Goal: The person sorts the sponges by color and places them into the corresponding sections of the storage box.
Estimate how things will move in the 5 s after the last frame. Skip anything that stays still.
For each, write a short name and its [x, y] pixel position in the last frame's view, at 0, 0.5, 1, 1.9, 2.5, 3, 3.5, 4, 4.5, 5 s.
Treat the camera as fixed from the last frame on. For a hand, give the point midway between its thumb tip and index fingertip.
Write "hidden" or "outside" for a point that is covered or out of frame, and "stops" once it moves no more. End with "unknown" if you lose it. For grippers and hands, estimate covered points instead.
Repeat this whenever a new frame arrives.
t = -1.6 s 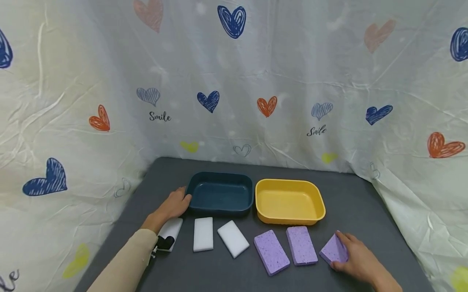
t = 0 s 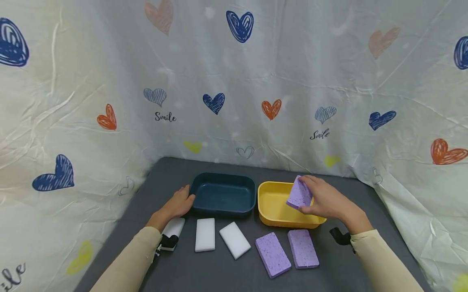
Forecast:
purple sponge: [301, 194] [278, 186] [250, 187] [233, 199] stops
purple sponge: [273, 255] [273, 255] [273, 255] [273, 255] [273, 255] [273, 255] [273, 255] [273, 255] [271, 257] [259, 242]
right hand: [283, 191] [261, 182] [235, 182] [222, 196] [237, 194] [246, 207] [245, 228] [248, 250] [249, 255] [238, 239]

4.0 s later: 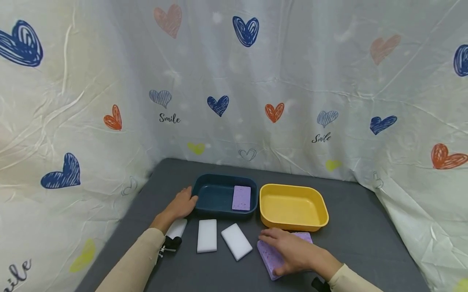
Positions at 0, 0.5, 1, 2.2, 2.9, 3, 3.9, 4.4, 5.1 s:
purple sponge: [272, 258] [272, 259] [261, 243] [235, 203] [224, 191] [223, 191] [218, 195] stops
right hand: [250, 251] [251, 256] [241, 240] [216, 200] [207, 188] [205, 187] [202, 193] [205, 193] [217, 192]

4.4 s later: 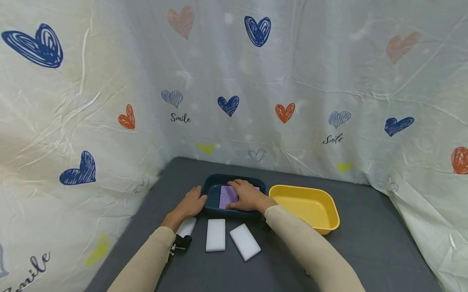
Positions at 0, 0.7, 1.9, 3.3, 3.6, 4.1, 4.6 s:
right hand: [214, 192] [225, 192] [233, 211] [262, 247] [272, 253] [285, 256] [294, 255]

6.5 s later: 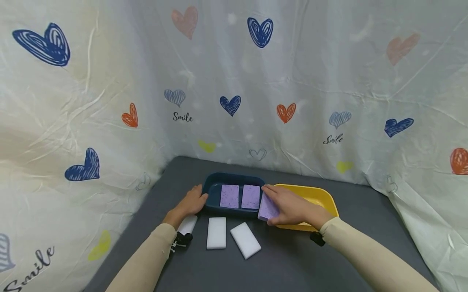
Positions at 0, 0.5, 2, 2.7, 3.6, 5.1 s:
purple sponge: [269, 205] [253, 193] [245, 193] stops
left hand: [191, 186] [191, 186] [191, 186] [197, 174] [219, 199] [231, 232]
right hand: [250, 202] [236, 190] unknown

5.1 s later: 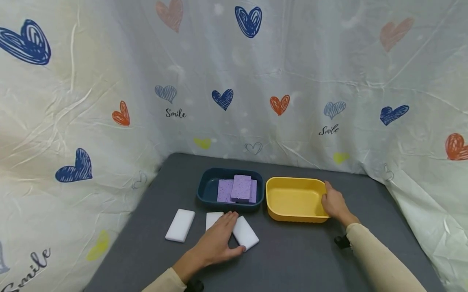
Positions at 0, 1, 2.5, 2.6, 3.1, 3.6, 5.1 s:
white sponge: [245, 234] [246, 233] [280, 218] [282, 215] [293, 204] [298, 199] [300, 204]
left hand: [228, 228] [231, 231] [266, 214] [268, 212] [278, 201] [282, 195] [287, 194]

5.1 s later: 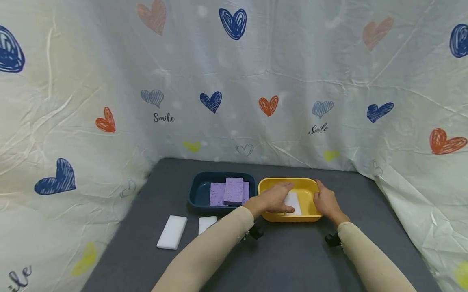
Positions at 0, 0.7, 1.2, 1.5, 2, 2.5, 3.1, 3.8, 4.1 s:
left hand: [279, 195] [269, 196] [259, 205] [249, 210] [228, 218] [204, 225] [196, 229] stops

